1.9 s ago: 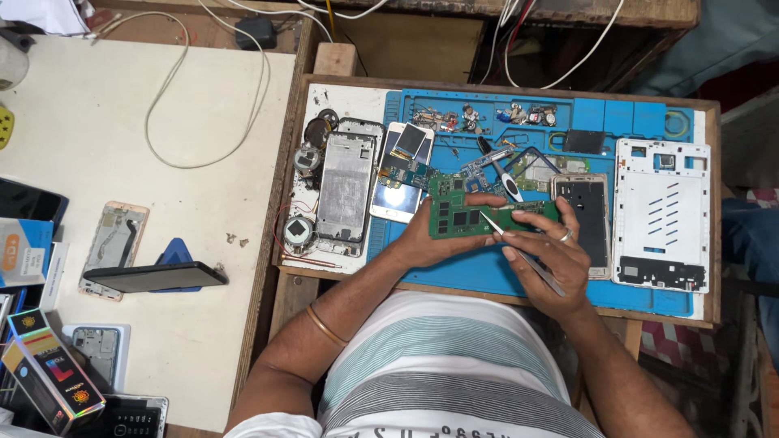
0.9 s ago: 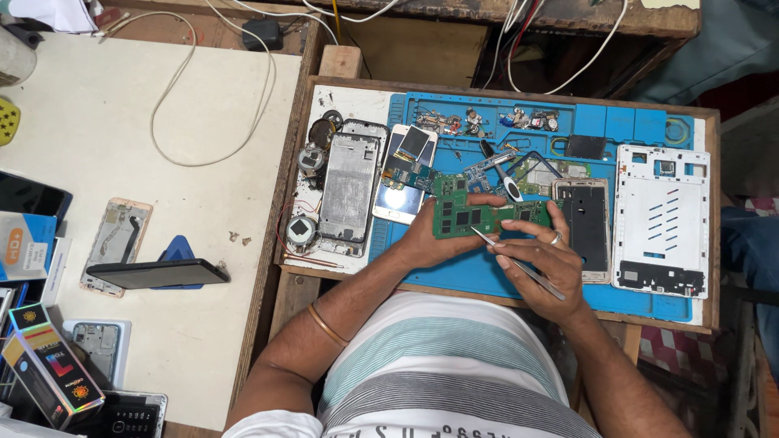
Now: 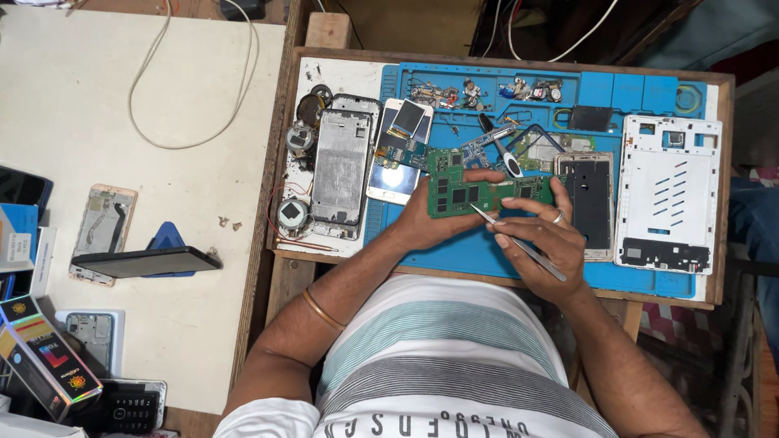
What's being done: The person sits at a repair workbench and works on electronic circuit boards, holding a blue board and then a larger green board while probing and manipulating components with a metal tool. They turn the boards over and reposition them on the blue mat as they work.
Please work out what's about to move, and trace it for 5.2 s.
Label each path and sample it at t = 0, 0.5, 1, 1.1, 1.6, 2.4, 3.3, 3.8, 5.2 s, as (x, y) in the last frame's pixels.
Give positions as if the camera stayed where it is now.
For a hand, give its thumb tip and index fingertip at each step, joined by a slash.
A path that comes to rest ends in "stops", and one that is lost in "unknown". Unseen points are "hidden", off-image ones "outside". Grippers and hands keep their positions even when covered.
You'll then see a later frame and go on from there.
metal tweezers: (520, 243) (524, 235) (528, 235) (529, 236) (532, 236) (532, 241) (538, 234) (526, 245) (536, 239)
left hand: (488, 220)/(497, 179) (489, 218)/(497, 176) (493, 226)/(503, 186) stops
right hand: (497, 236)/(499, 229) (504, 228)/(504, 223) (507, 229)/(507, 222) (507, 229)/(508, 223) (508, 228)/(510, 221) (508, 230)/(508, 223) (512, 226)/(509, 218) (499, 234)/(501, 227) (509, 228)/(508, 220)

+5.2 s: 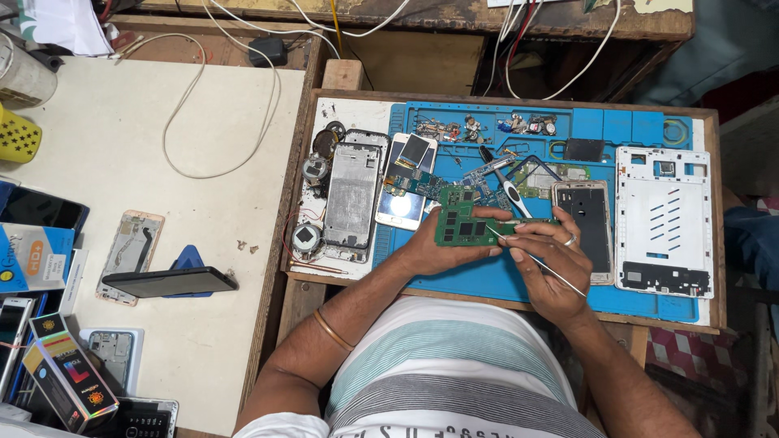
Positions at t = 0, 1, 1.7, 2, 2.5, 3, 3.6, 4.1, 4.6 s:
large green circuit board: (492, 229) (490, 225) (490, 223) (489, 218) (490, 221) (484, 202) (493, 207) (502, 209) (493, 193)
metal tweezers: (537, 262) (531, 268) (542, 263) (551, 258) (549, 254) (600, 228) (596, 244) (598, 242) (607, 225)
left hand: (496, 255)/(506, 217) (495, 253)/(503, 215) (493, 250)/(501, 210) (492, 243)/(498, 203) (485, 222)/(500, 203) (464, 199)/(471, 185) (473, 206)/(483, 194) (479, 214)/(487, 212) (468, 199)/(478, 193)
right hand: (511, 252)/(510, 244) (503, 258)/(502, 252) (512, 251)/(511, 246) (526, 244)/(529, 239) (525, 243)/(527, 233) (583, 215)/(585, 200) (574, 217)/(560, 220) (583, 214)/(569, 212) (590, 217)/(599, 195)

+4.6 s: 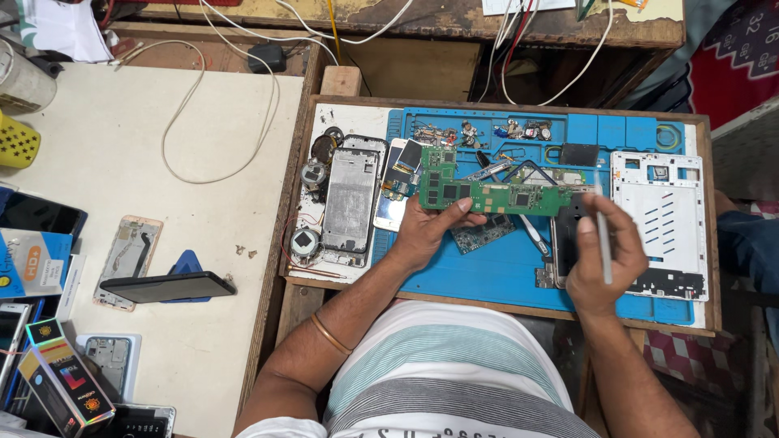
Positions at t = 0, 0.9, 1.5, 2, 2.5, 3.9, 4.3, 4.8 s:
large green circuit board: (491, 197) (498, 225) (494, 227) (494, 221) stops
metal tweezers: (602, 227) (551, 256) (548, 256) (549, 251) (543, 255) stops
left hand: (466, 203)/(475, 197) (488, 240)/(501, 213) (490, 244)/(505, 218) (488, 237)/(502, 210) (483, 229)/(498, 205) (486, 239)/(497, 207) stops
right hand: (586, 220)/(594, 199) (531, 244)/(533, 240) (530, 245)/(527, 240) (529, 241)/(525, 235) (521, 245)/(519, 240) (522, 254)/(520, 246) stops

